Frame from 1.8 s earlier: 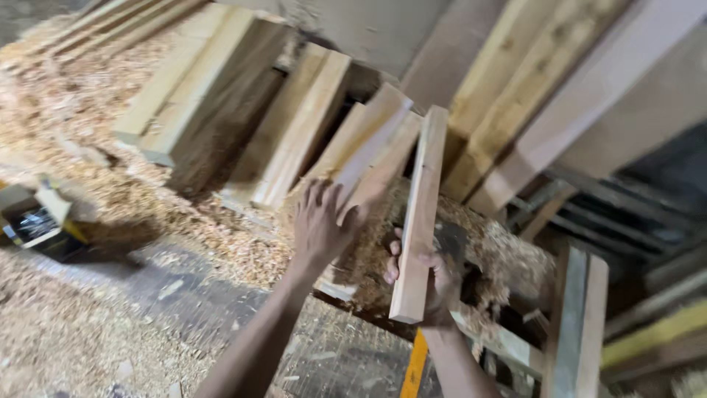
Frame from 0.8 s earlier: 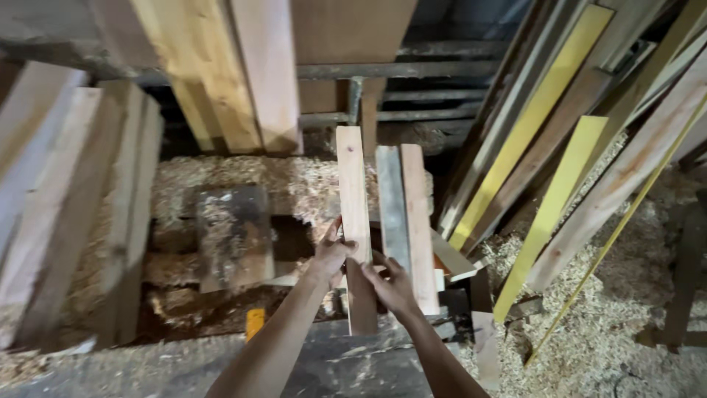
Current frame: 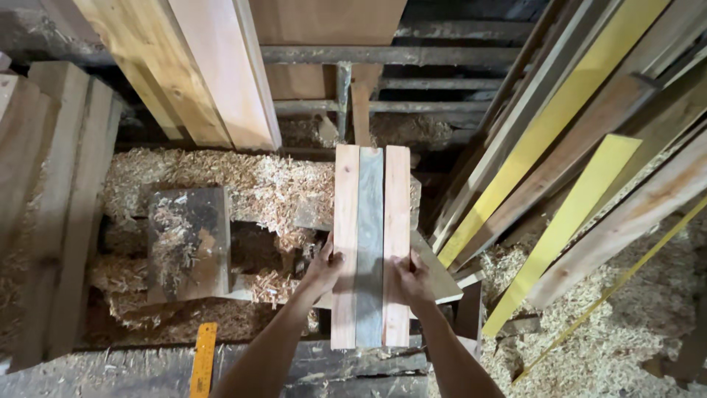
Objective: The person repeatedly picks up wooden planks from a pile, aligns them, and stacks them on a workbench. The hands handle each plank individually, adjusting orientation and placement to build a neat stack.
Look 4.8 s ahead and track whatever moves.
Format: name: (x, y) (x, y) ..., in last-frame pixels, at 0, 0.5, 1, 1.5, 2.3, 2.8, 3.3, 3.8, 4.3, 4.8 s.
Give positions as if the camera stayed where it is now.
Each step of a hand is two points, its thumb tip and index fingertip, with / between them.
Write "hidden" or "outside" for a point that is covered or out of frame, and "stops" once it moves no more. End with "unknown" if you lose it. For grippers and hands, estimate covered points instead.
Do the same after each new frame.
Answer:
narrow pale pink plank: (346, 247) (350, 249) (351, 247) (346, 244) (359, 247) (361, 248) (368, 247) (361, 245) (353, 243) (353, 243)
narrow pink plank with a knot: (397, 245) (401, 252) (389, 248) (373, 244) (374, 237) (376, 241) (385, 243) (377, 237) stops
left hand: (342, 254)/(331, 229) (348, 251)/(336, 224) (348, 255)/(334, 231) (349, 264)/(334, 224) (371, 254)/(362, 224) (374, 239)/(358, 223) (382, 231)/(367, 217) (286, 257)/(292, 228) outside outside
right hand: (392, 256)/(395, 255) (399, 261)/(400, 250) (389, 257)/(390, 245) (377, 259)/(380, 244) (376, 238)/(381, 222) (389, 234)/(376, 226) (398, 230)/(382, 228) (332, 242)/(333, 230) (102, 261)/(100, 251) (0, 289)/(34, 270)

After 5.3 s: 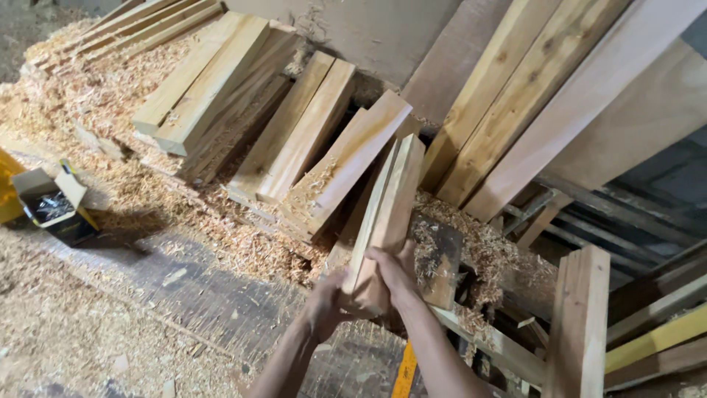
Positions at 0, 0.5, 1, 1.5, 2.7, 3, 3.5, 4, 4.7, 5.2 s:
narrow pink plank with a knot: (593, 334) (593, 334) (593, 334) (593, 334) (593, 334) (569, 337) (561, 336) (587, 297) stops
narrow yellowish plank: (373, 216) (450, 232) (498, 285) (488, 301) (547, 318) (537, 319) (533, 318) (559, 303) stops
narrow salmon-tan plank: (395, 221) (439, 265) (531, 309) (521, 321) hidden hidden hidden hidden hidden hidden
left hand: (360, 282)/(354, 273) (438, 303)/(419, 252) (476, 342)/(473, 310) (475, 354)/(467, 323) (542, 379)/(527, 346) (531, 367)/(511, 340) (529, 347)/(526, 310) (539, 311)/(529, 290) (342, 211)/(340, 197) (309, 198)/(301, 201)
right hand: (368, 250)/(396, 239) (433, 300)/(431, 286) (522, 339)/(550, 336) (511, 353)/(515, 316) (573, 324)/(586, 315) (560, 331)/(571, 327) (554, 334)/(549, 332) (542, 304)/(538, 297) (387, 226)/(383, 222) (324, 202)/(347, 204)

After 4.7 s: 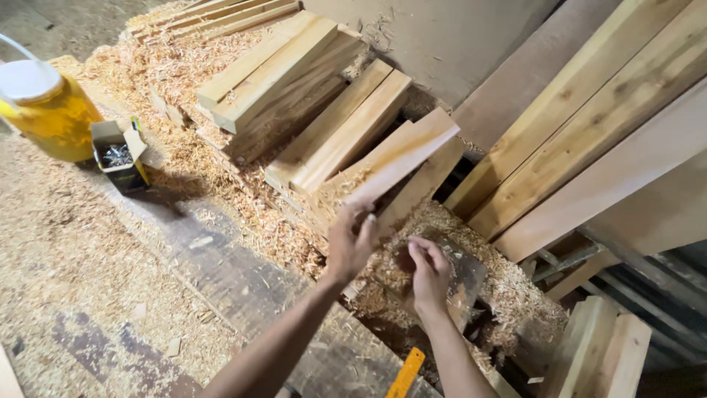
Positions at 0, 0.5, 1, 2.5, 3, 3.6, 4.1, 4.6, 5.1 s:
wide lilac plank with a yellow streak: (387, 166) (399, 165) (384, 174) (470, 289) (506, 365) (525, 360) (515, 361) (514, 361) (540, 336)
left hand: (372, 218)/(372, 204) (343, 199)/(335, 201) (332, 210)/(330, 213) (477, 310)/(463, 275) (519, 384)/(513, 329) (543, 368)/(544, 326) (509, 366)/(509, 332) (514, 368)/(518, 332) (486, 309)/(489, 302)
right hand: (413, 243)/(411, 239) (356, 206)/(378, 213) (351, 213)/(386, 213) (476, 351)/(508, 335) outside/(506, 388) (525, 382)/(534, 378) outside/(492, 386) outside/(481, 390) (488, 361)/(490, 351)

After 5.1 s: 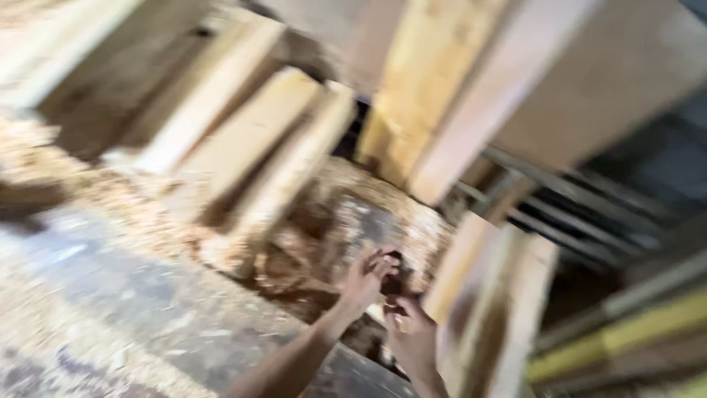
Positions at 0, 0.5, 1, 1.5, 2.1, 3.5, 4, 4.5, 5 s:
wide tan plank with a small dark knot: (243, 144) (243, 144) (255, 141) (267, 150) (262, 177) (433, 306) (455, 311) (447, 302) (447, 299)
left hand: (388, 258)/(394, 249) (229, 194)/(235, 182) (187, 160)/(181, 143) (202, 182)/(203, 192) (231, 175)/(237, 164) (433, 316)/(436, 271) (450, 310)/(454, 272) (445, 299)/(439, 270) (441, 298)/(438, 270)
right hand: (387, 309)/(389, 299) (274, 229)/(276, 224) (224, 185)/(232, 180) (231, 186)/(258, 172) (228, 209)/(262, 189) (367, 392)/(415, 335) outside/(429, 340) (414, 381)/(413, 331) (404, 382)/(412, 332)

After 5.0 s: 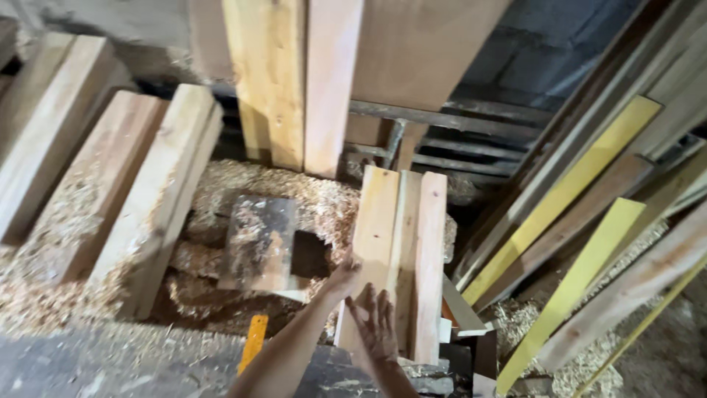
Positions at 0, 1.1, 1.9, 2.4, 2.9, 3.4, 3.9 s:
short dark grey board: (258, 244) (264, 235) (259, 250) (274, 256) hidden hidden hidden
left hand: (365, 257)/(357, 232) (230, 263)/(241, 263) (246, 249)/(236, 237) (253, 248)/(233, 229) (232, 243)/(228, 233) (140, 232)/(134, 213) (88, 270)/(105, 275)
right hand: (359, 347)/(352, 299) (267, 250)/(286, 249) (296, 266)/(292, 245) (315, 271)/(310, 262) (247, 248)/(248, 238) (178, 243)/(185, 231) (127, 280)/(118, 247)

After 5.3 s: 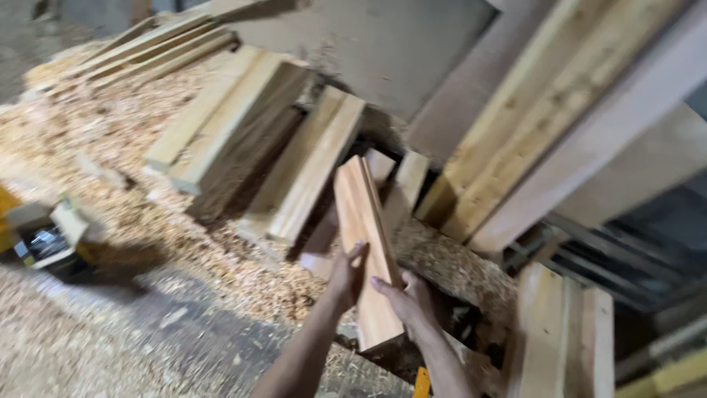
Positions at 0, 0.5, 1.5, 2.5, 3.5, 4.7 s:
narrow pink plank with a knot: (599, 348) (599, 348) (599, 348) (599, 348) (608, 381) outside
wide reddish-grained plank: (368, 254) (436, 286) (564, 367) (587, 366) (571, 366) (608, 381)
wide pale orange plank: hidden hidden hidden (545, 344) (547, 350) (570, 355)
left hand: (358, 241)/(370, 244) (440, 297)/(411, 261) (553, 357)/(539, 346) (525, 337)/(516, 305) (531, 373)/(502, 320) (522, 345)/(514, 340)
right hand: (374, 281)/(385, 275) (444, 332)/(458, 311) outside/(583, 395) outside/(585, 392) outside/(590, 386) (520, 388)/(517, 371)

